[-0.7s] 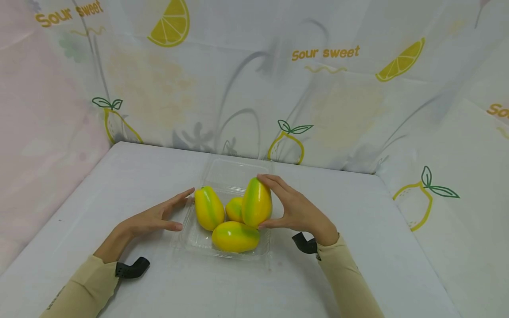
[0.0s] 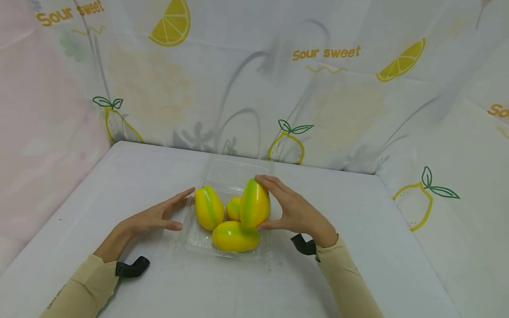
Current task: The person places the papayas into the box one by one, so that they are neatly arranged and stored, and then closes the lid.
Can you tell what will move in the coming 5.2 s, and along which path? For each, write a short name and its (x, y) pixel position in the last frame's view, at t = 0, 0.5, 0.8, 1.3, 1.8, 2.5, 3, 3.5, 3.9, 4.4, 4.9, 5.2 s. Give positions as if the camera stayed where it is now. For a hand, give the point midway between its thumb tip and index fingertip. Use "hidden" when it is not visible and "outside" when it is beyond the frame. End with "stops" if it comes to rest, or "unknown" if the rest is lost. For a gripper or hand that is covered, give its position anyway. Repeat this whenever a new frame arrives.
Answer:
yellow-green papaya: (254, 204) (253, 205) (253, 205) (252, 207) (250, 207) (247, 208) (245, 209) (243, 210) (242, 212) (239, 214) (237, 216) (235, 217)

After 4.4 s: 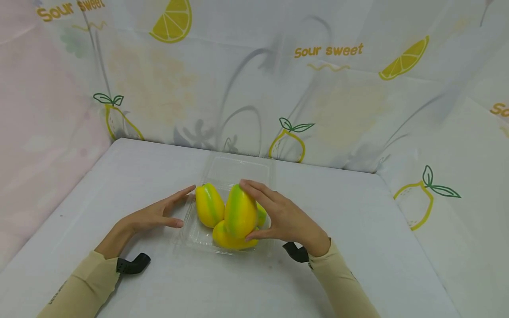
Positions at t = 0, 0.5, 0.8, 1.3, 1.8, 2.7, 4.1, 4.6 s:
yellow-green papaya: (240, 212) (238, 214) (236, 215) (232, 218) (228, 219) (223, 220) (216, 221) (213, 221)
right hand: (238, 214) (236, 217) (234, 219) (229, 221) (227, 222) (222, 223) (214, 223) (211, 225)

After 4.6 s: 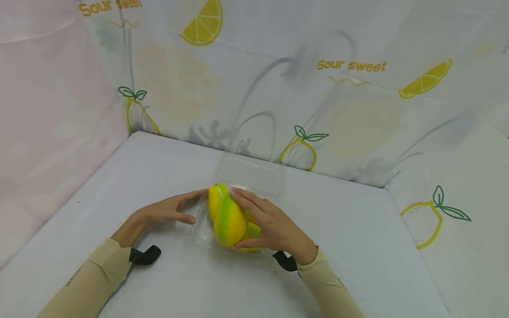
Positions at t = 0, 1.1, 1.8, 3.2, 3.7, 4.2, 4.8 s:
yellow-green papaya: (230, 221) (224, 220) (220, 221) (213, 222) (212, 220) stops
right hand: (229, 224) (222, 224) (219, 224) (211, 225) (209, 224) stops

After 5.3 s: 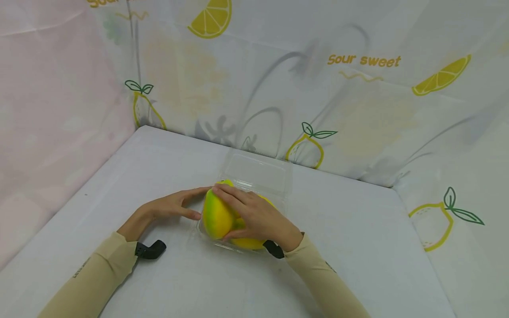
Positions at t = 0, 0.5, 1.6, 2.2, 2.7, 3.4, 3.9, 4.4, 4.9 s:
right hand: (213, 217) (211, 218) (209, 212) (210, 217) (210, 215) (207, 220) (207, 219) (233, 209) (274, 209)

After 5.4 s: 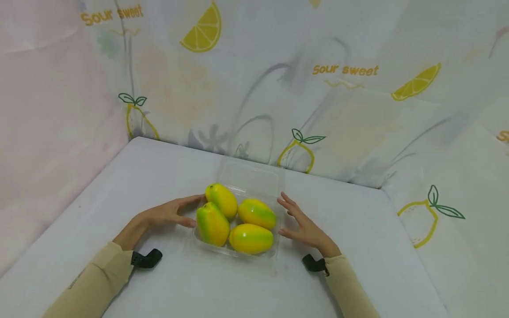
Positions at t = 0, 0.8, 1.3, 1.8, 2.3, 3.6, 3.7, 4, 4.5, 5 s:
left hand: (197, 210) (198, 208) (201, 207) (202, 203) stops

